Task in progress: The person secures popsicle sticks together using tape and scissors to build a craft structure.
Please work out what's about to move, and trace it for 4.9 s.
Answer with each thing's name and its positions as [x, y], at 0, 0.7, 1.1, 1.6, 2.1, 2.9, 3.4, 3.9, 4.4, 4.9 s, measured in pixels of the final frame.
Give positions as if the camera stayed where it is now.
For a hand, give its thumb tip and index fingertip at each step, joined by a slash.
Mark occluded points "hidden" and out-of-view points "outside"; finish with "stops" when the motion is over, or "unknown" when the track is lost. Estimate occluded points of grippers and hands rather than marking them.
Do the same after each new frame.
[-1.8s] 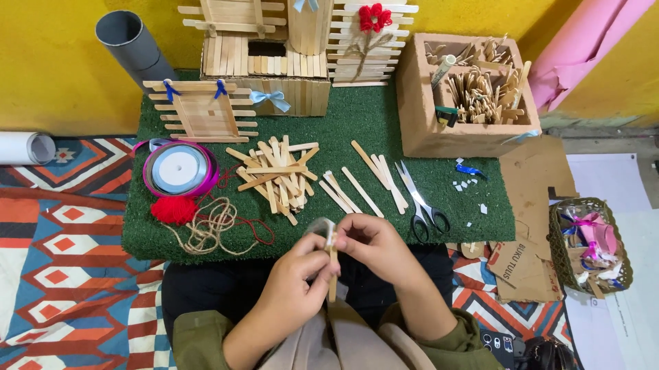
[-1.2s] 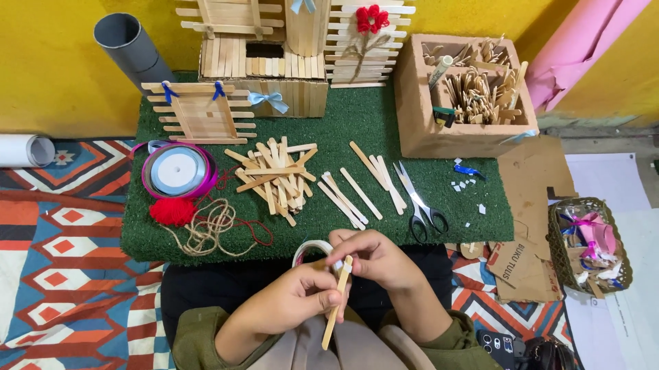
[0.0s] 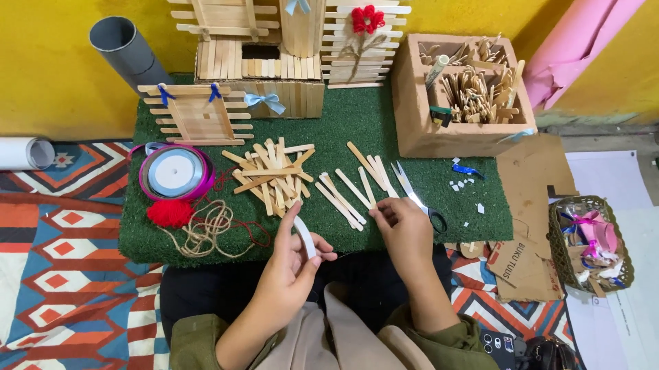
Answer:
white tape roll: [305, 238] [308, 236] [312, 238] [308, 236] [309, 246] [313, 259] [318, 263] [319, 263] [318, 263] [336, 270]
black-handled scissors: [416, 200] [416, 200] [416, 200] [418, 200] [431, 212] [352, 263] [356, 265] [360, 265] [427, 202] [416, 204]
left hand: [316, 259]/[298, 204] [319, 263]/[312, 219] [323, 271]/[321, 228] [318, 258]/[324, 239] [311, 255]/[314, 236] [316, 270]/[324, 248] [319, 274]/[328, 254] [321, 276]/[329, 261] [316, 271]/[316, 227] [335, 276]/[338, 229]
right hand: [375, 214]/[379, 209] [329, 256]/[327, 247] [325, 261]/[328, 251] [422, 218]/[428, 202] [442, 239]/[439, 218] [360, 302]/[354, 261] [368, 299]/[359, 265] [370, 294]/[367, 263] [410, 225]/[438, 215] [361, 239]/[356, 230]

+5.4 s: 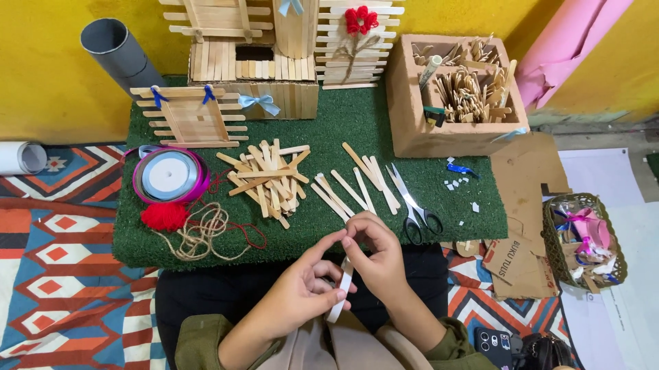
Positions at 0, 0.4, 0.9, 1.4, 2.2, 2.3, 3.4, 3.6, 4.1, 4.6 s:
white tape roll: [341, 289] [324, 269] [323, 263] [318, 267] [322, 267] [323, 267] [320, 262] [324, 263] [330, 254] [328, 245]
wooden popsicle stick: [364, 193] [364, 193] [350, 199] [307, 243] [313, 241] [314, 241] [310, 241] [311, 239] [319, 241] [326, 261]
left hand: [340, 297]/[346, 233] [326, 276]/[323, 221] [331, 271]/[333, 234] [326, 257]/[330, 256] [333, 264]/[336, 255] [333, 264]/[335, 256] [327, 261]/[331, 259] [327, 260]/[328, 268] [337, 273]/[339, 253] [339, 284]/[347, 277]
right hand: [346, 242]/[346, 239] [374, 220]/[381, 211] [374, 224]/[382, 219] [343, 266]/[348, 267] [342, 274]/[343, 271] [343, 274]/[343, 271] [337, 272]/[347, 271] [338, 272]/[337, 269] [347, 262]/[343, 266] [344, 278]/[339, 284]

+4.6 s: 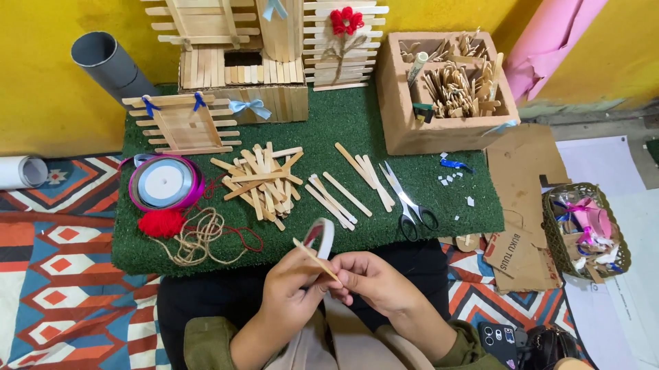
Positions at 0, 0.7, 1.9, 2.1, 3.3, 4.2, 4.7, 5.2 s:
white tape roll: [319, 245] [311, 244] [302, 236] [303, 236] [300, 247] [303, 253] [296, 253] [311, 276]
black-handled scissors: [406, 202] [406, 202] [406, 202] [406, 202] [406, 202] [405, 200] [417, 214] [354, 271]
wooden popsicle stick: [316, 260] [343, 197] stops
left hand: [331, 283]/[338, 276] [312, 258]/[311, 229] [321, 271]/[322, 230] [320, 271]/[324, 232] [320, 272]/[323, 251] [304, 261]/[306, 237] [297, 260]/[297, 240] [312, 280]/[319, 256]
right hand: [336, 277]/[332, 283] [386, 212]/[384, 206] [326, 260]/[327, 247] [326, 257]/[327, 247] [329, 263]/[329, 257] [416, 219]/[418, 206] [428, 241]/[424, 214] [373, 309]/[363, 269]

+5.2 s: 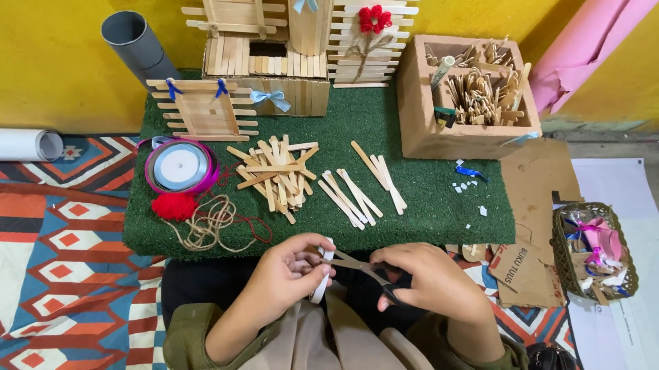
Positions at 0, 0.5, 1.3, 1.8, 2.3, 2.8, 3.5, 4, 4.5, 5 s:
white tape roll: [323, 270] [327, 281] [325, 269] [337, 273] [352, 288] [329, 264] [326, 254] [326, 251] [325, 261] [324, 254]
black-handled scissors: [367, 268] [369, 275] [405, 234] [425, 201] stops
wooden popsicle stick: [391, 185] [391, 185] [391, 185] [391, 185] [391, 185] [391, 185] [384, 179] [347, 212] [323, 228] [326, 227]
wooden popsicle stick: [388, 182] [388, 182] [388, 182] [388, 182] [388, 182] [386, 178] [368, 195] stops
left hand: [324, 275]/[332, 251] [329, 283]/[338, 262] [322, 281]/[327, 229] [336, 279]/[341, 232] [353, 285]/[351, 226] [331, 264]/[306, 206] [328, 264]/[326, 221] [336, 260]/[336, 230] [333, 253]/[336, 244] [335, 255]/[336, 245]
right hand: [383, 308]/[375, 268] [383, 316]/[374, 274] [425, 258]/[402, 225] [423, 217]/[422, 200] [357, 235]/[359, 230] [400, 204]/[404, 187] [391, 210]/[400, 195] [375, 241]/[388, 226] [351, 265]/[350, 263] [348, 265]/[348, 262]

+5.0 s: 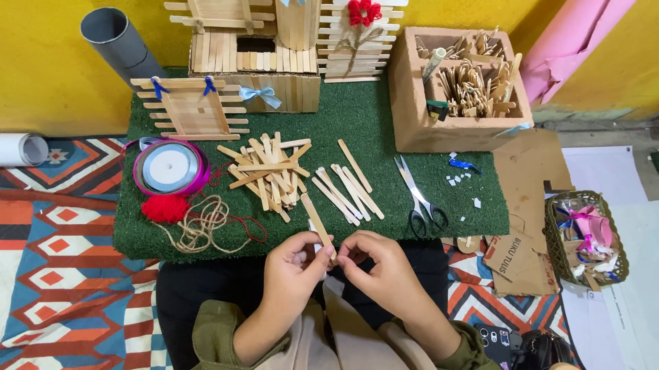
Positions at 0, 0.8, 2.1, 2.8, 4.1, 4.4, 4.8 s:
white tape roll: [318, 253] [324, 245] [261, 215] [186, 198] [201, 201] stops
wooden popsicle stick: [319, 226] [311, 233] [382, 223] [405, 209] [331, 224] stops
left hand: [329, 254]/[330, 243] [327, 252]/[329, 242] [267, 246]/[259, 219] [216, 214]/[191, 187] [345, 243]/[344, 239] stops
right hand: [343, 264]/[343, 261] [333, 260]/[347, 253] [366, 251]/[365, 249] [385, 236]/[388, 235] [361, 252]/[363, 247] stops

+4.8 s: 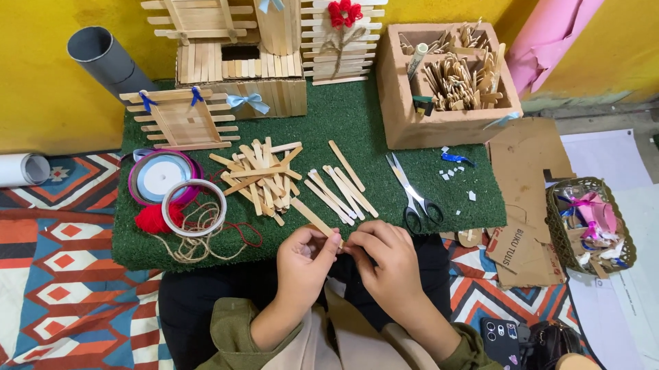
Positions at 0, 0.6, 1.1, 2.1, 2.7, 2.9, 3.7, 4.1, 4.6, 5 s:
wooden popsicle stick: [316, 221] [315, 223] [351, 244] [296, 243] [297, 236] [302, 240] [309, 243] [312, 241] [306, 234] [302, 228]
wooden popsicle stick: [346, 165] [346, 165] [346, 165] [343, 157] [324, 232] [325, 226] [318, 238] [320, 236] [312, 231] [308, 226]
left hand: [336, 241]/[336, 239] [326, 237]/[327, 225] [353, 268]/[359, 257] [305, 267]/[309, 241] [310, 260]/[311, 232] [311, 263]/[313, 235] [315, 264]/[320, 233] [317, 259]/[327, 234] [320, 248]/[329, 241] [311, 236]/[322, 230]
right hand: [351, 251]/[349, 245] [458, 183]/[460, 181] [397, 226]/[391, 211] [362, 178]/[366, 177] [343, 240]/[346, 238] [337, 261]/[336, 246] [330, 272]/[328, 258] [332, 269]/[329, 263] [338, 265]/[327, 251] [328, 263]/[332, 243]

